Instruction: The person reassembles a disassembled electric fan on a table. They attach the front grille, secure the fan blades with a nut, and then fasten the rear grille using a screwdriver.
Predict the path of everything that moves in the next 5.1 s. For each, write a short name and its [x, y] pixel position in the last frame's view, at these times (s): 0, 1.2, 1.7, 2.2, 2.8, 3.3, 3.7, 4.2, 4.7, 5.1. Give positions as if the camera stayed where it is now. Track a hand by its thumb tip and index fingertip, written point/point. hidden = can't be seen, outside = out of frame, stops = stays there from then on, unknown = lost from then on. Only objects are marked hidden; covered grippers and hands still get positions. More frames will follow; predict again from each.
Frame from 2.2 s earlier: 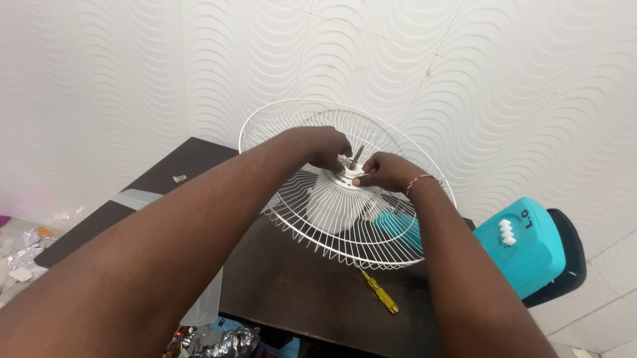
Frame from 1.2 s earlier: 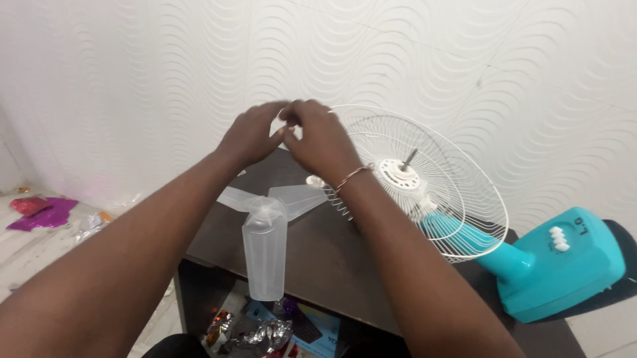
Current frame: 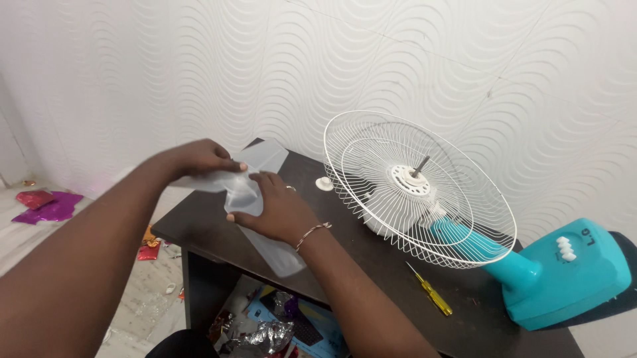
translucent three-blade fan propeller: [242, 189] [467, 150] [463, 149] [466, 151] [471, 161] [475, 172] [468, 171] [474, 171] [478, 170] [463, 168]
left hand: [245, 170]/[226, 179] [396, 115]/[405, 117] [390, 126]/[395, 123] [379, 134]/[388, 130] [437, 165]/[429, 151] [433, 166]/[434, 153] [429, 172]/[434, 154] [422, 162]/[429, 150] [373, 108]/[372, 105] [329, 163]/[324, 158]
right hand: [232, 220]/[253, 176] [452, 169]/[451, 148] [440, 172]/[443, 150] [432, 175]/[444, 150] [427, 179]/[435, 158] [431, 175]/[440, 158] [440, 168]/[441, 154] [429, 165]/[440, 156] [418, 170]/[439, 161] [416, 170]/[442, 160]

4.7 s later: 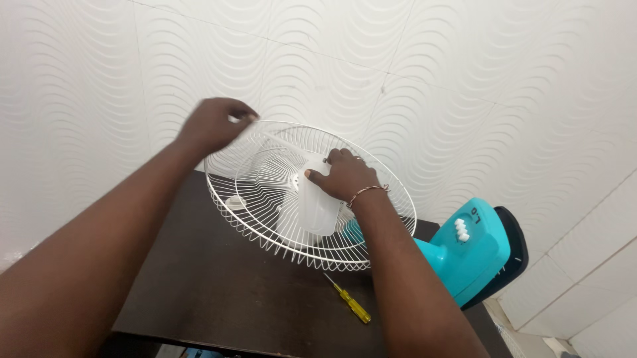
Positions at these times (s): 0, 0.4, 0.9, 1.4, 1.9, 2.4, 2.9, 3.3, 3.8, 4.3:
white plastic blade nut: [235, 203] [235, 203] [241, 200] [234, 194] [183, 111] [314, 120] [337, 155] [332, 156] [326, 160] [319, 158]
left hand: [253, 121]/[253, 117] [232, 179]/[228, 174] [268, 180]/[264, 177] [232, 194]/[228, 191] [180, 106]/[177, 104] [313, 123]/[311, 110] [336, 156]/[334, 146] [333, 152]/[335, 142] [324, 164]/[327, 151] [321, 156]/[322, 146]
right hand: [308, 175]/[330, 163] [306, 175]/[333, 161] [307, 171]/[336, 161] [303, 173]/[331, 160] [303, 173]/[333, 161] [305, 176]/[329, 161] [307, 179]/[330, 160] [306, 181]/[344, 152] [305, 180]/[341, 152] [304, 181]/[337, 155]

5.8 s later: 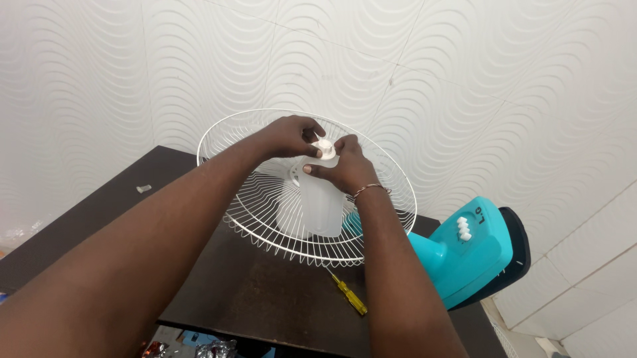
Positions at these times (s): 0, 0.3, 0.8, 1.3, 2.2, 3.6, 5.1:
left hand: [319, 155]/[319, 135] [325, 157]/[315, 144] [318, 154]/[314, 134] [320, 157]/[315, 131] [317, 168]/[318, 133] stops
right hand: [304, 172]/[340, 146] [303, 171]/[334, 151] [304, 170]/[337, 151] [304, 169]/[332, 142] [309, 147]/[335, 146] [318, 154]/[335, 151] [326, 155]/[329, 142]

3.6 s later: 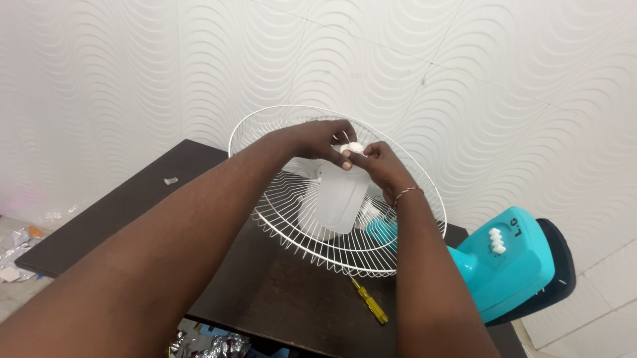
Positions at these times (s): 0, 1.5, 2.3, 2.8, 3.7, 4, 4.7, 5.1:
right hand: [346, 155]/[364, 153] [355, 157]/[358, 144] [362, 153]/[371, 138] [358, 155]/[376, 138] [360, 157]/[361, 140] [348, 146]/[358, 136] [352, 157]/[363, 132] [352, 160]/[365, 138]

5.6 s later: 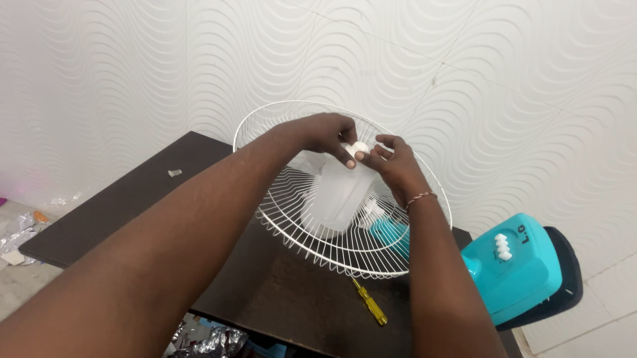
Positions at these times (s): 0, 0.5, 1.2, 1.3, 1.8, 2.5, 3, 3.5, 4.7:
translucent three-blade fan propeller: [348, 171] [352, 171] [364, 163] stops
white plastic blade nut: [358, 150] [362, 150] [360, 153] [364, 151] [363, 148] [400, 160] stops
turquoise table fan with white wire grille: [372, 212] [372, 212] [372, 212] [372, 212] [372, 212] [384, 213] [378, 211] [377, 205] [381, 195]
yellow screwdriver: [369, 302] [369, 302] [369, 302] [369, 302] [369, 302] [438, 337] [621, 356] [592, 340] [583, 329]
black fan base plate: [569, 274] [569, 274] [569, 274] [569, 274] [569, 274] [569, 274] [557, 273] [543, 282] [519, 269]
left hand: [349, 169]/[349, 145] [350, 167]/[352, 143] [359, 158]/[356, 141] [359, 154]/[357, 139] [360, 154]/[362, 129] [557, 257]/[548, 220] [580, 302]/[537, 224] [557, 301]/[526, 227] [513, 303]/[503, 220]
right hand: [358, 156]/[379, 139] [365, 154]/[365, 147] [433, 181]/[437, 167] [454, 198]/[455, 187] [414, 277]/[422, 274] [430, 337]/[439, 331] [593, 317]/[584, 296] [559, 304]/[554, 283] [525, 292]/[519, 282]

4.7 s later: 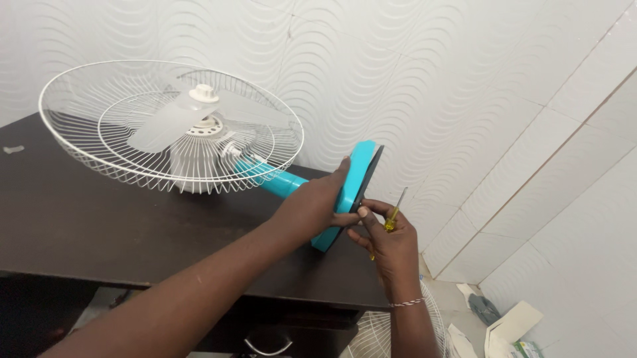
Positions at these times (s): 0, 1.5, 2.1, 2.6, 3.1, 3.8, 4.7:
turquoise table fan with white wire grille: [233, 150] [231, 156] [224, 156] [227, 153] [226, 153] [222, 156] [218, 163]
yellow screwdriver: [391, 223] [364, 238] [379, 219] [382, 218] [381, 221] [384, 221] [387, 210]
black fan base plate: [361, 195] [351, 196] [351, 186] [351, 187] stops
left hand: [357, 222]/[343, 157] [349, 222]/[337, 153] [348, 205]/[332, 152] stops
right hand: [362, 210]/[362, 205] [348, 217]/[349, 203] [375, 216]/[369, 208] [372, 216]/[368, 194] [370, 215]/[366, 195] [373, 214]/[371, 194] [378, 202]/[383, 198]

